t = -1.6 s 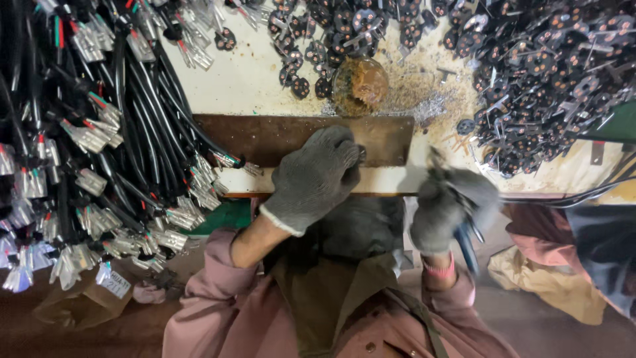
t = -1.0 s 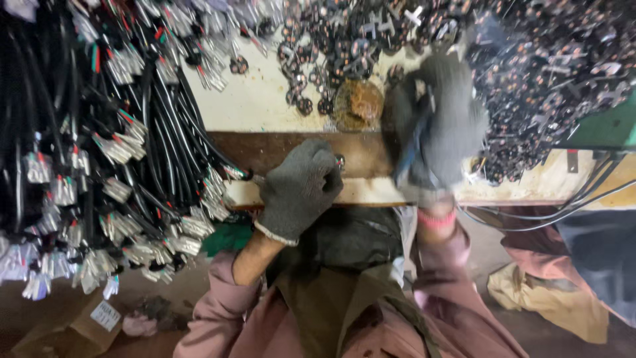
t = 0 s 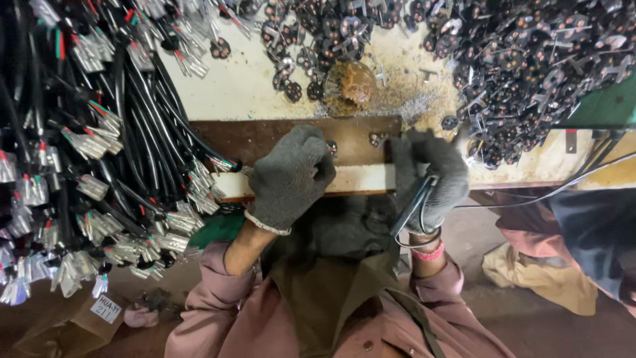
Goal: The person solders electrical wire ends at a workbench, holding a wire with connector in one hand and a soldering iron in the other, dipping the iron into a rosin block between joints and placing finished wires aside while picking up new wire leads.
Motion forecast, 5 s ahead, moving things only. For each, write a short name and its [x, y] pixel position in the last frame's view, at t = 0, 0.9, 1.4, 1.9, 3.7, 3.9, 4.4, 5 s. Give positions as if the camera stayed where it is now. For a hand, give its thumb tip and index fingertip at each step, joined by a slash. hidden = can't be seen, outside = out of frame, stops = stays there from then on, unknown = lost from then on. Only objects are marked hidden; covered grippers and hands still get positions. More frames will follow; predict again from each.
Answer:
soldering iron with blue handle: [425, 189] [458, 197] [456, 139] [444, 134] [507, 179] [506, 180] [503, 177] [489, 174]
black cable with coloured leads: [327, 151] [328, 153] [342, 155] [343, 153] hidden hidden hidden hidden
pile of black contact discs: [522, 65] [522, 65] [522, 65] [522, 65] hidden [484, 55] [500, 49] [487, 51]
left hand: [324, 155]/[322, 153] [327, 158]/[323, 156] [340, 161]/[336, 154] [341, 158]/[336, 158] unknown
right hand: [394, 143]/[414, 134] [422, 168]/[436, 151] [431, 99]/[465, 84] [414, 101]/[430, 91] [495, 156]/[529, 158] [496, 153]/[530, 155] [495, 148]/[525, 151] [462, 158]/[477, 148]

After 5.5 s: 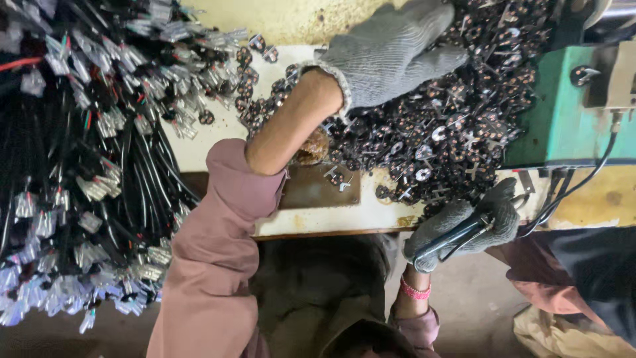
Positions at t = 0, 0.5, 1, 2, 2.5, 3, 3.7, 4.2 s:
soldering iron with blue handle: [477, 224] [367, 240] [371, 232] [369, 230] [365, 233] [366, 256] [367, 246] [366, 238]
black cable with coloured leads: hidden hidden hidden [139, 136] [137, 146] [295, 184] [282, 222] [301, 232]
pile of black contact discs: [432, 114] [410, 122] stops
left hand: [459, 62]/[456, 24] [181, 203]/[160, 182] [176, 172]/[131, 145] [167, 152]/[150, 146] [164, 200]/[145, 191] [300, 237]/[319, 234] [282, 224]/[283, 217] [304, 237]/[305, 221]
right hand: [437, 203]/[452, 199] [349, 216]/[359, 211] [345, 214]/[355, 197] [345, 208]/[351, 205] [342, 214]/[349, 208] [363, 223]/[368, 214] [359, 218]/[364, 209] [336, 235]/[351, 215]

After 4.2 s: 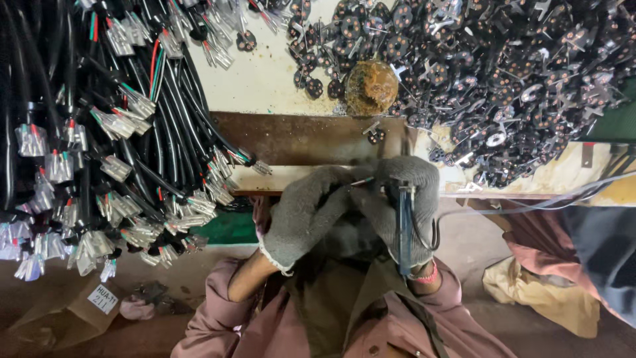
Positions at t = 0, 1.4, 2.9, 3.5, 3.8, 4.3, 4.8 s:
soldering iron with blue handle: [405, 199] [422, 193] [403, 211] [392, 213] [396, 208] stops
black cable with coloured leads: [336, 187] [336, 193] [343, 159] [346, 161] stops
left hand: [343, 193]/[345, 177] [348, 198]/[348, 187] [344, 159]/[343, 155] [352, 170]/[348, 159] [355, 171]/[354, 149] [352, 173]/[350, 156] [353, 175]/[351, 155]
right hand: [371, 193]/[391, 173] [375, 188]/[405, 165] [382, 206]/[390, 187] [369, 199]/[376, 186] [371, 197]/[380, 183] [374, 202]/[379, 183] [371, 197]/[382, 185]

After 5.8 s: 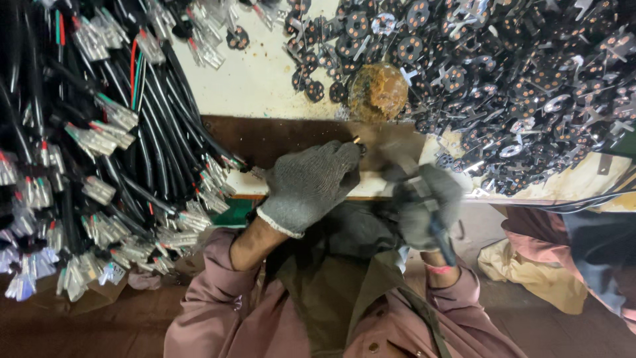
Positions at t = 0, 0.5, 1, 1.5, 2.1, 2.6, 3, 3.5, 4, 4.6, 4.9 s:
soldering iron with blue handle: [429, 204] [456, 240] [415, 210] [411, 211] [408, 192] [395, 182] [400, 172] [412, 169] [415, 169] [416, 185] [392, 195]
black cable with coloured leads: [352, 159] [355, 165] [354, 163] [355, 161] [346, 165] [333, 160] [336, 159] [338, 157] [342, 159] [308, 69] [334, 169]
black contact disc with metal tab: [359, 148] [364, 158] [362, 157] [364, 154] [358, 146] [334, 131] [341, 135] [354, 136] [360, 140] [351, 143] [347, 144]
left hand: [354, 175]/[350, 159] [357, 169]/[357, 162] [357, 171]/[350, 163] [363, 166]/[352, 156] [340, 172]/[344, 159] [323, 159]/[323, 149] [331, 165]/[330, 151] [346, 161]/[348, 150] [356, 163]/[354, 156] [338, 102]/[329, 95] [338, 168]/[341, 157]
right hand: [416, 186]/[420, 173] [406, 186]/[416, 176] [380, 177]/[381, 163] [369, 198]/[377, 184] [361, 184]/[395, 163] [353, 182]/[384, 156] [356, 174]/[388, 147] [372, 162]/[391, 142] [370, 166]/[394, 149] [381, 154]/[400, 158] [360, 172]/[384, 146]

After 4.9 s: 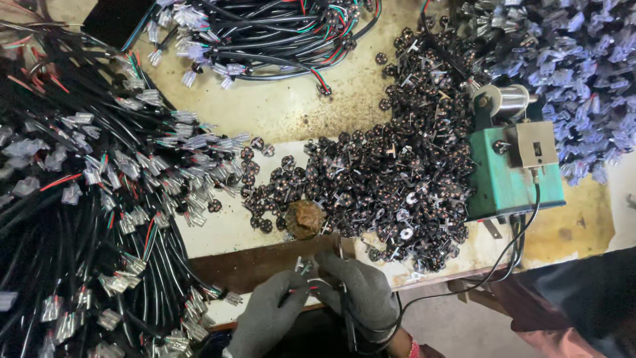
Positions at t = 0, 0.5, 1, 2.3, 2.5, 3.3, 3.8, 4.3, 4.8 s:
soldering iron with blue handle: [347, 298] [352, 293] [357, 305] [371, 318] [365, 317] [368, 319] [367, 319] stops
black cable with coloured leads: [298, 290] [311, 276] stops
black contact disc with metal tab: [304, 266] [315, 266] [317, 270] [318, 273] [316, 271] [320, 275] [322, 277] hidden hidden
left hand: [303, 290]/[305, 281] [308, 279]/[306, 272] [310, 286]/[309, 275] [315, 278]/[309, 275] [316, 280]/[310, 277] [317, 287]/[315, 275] stops
right hand: [319, 287]/[327, 259] [326, 276]/[328, 259] [330, 289]/[331, 267] [349, 317]/[348, 295] [346, 317]/[347, 298] [356, 318]/[351, 299] [343, 316]/[345, 298] [339, 310]/[340, 298] [340, 319]/[342, 300]

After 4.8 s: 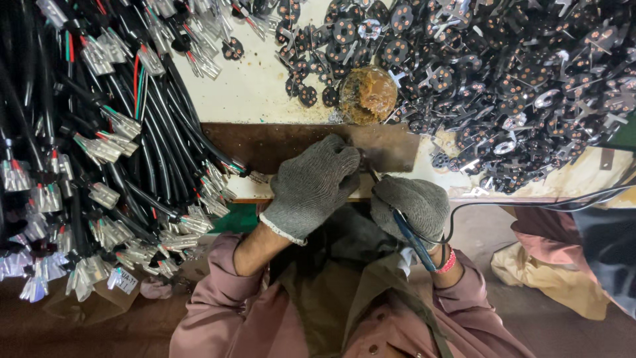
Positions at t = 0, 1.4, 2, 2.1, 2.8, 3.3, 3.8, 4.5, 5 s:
soldering iron with blue handle: [399, 216] [426, 194] [362, 213] [390, 207] [427, 199] [440, 191] [445, 183] [438, 180] [438, 180]
black cable with coloured leads: [353, 163] [329, 158] [329, 163] [331, 158] [362, 170] [338, 197] hidden hidden hidden
black cable with coloured leads: hidden hidden hidden hidden hidden hidden hidden [169, 75] [176, 107]
black contact disc with metal tab: hidden [337, 149] [336, 154] [338, 151] [369, 164] [364, 185] hidden hidden hidden
black contact disc with metal tab: hidden [391, 151] [372, 157] [381, 142] [375, 138] stops
left hand: [354, 176]/[353, 165] [328, 155]/[328, 157] [333, 165]/[326, 158] [332, 162]/[329, 155] [362, 177]/[360, 168] [322, 208]/[325, 186] [336, 181]/[334, 158] [166, 105]/[159, 95] [184, 134]/[161, 108]
right hand: [372, 206]/[382, 190] [395, 149]/[411, 144] [378, 184]/[371, 160] [382, 184]/[374, 155] [401, 188]/[413, 169] [403, 163]/[420, 156] [409, 160]/[432, 155] [410, 153]/[434, 149] [410, 149]/[433, 149]

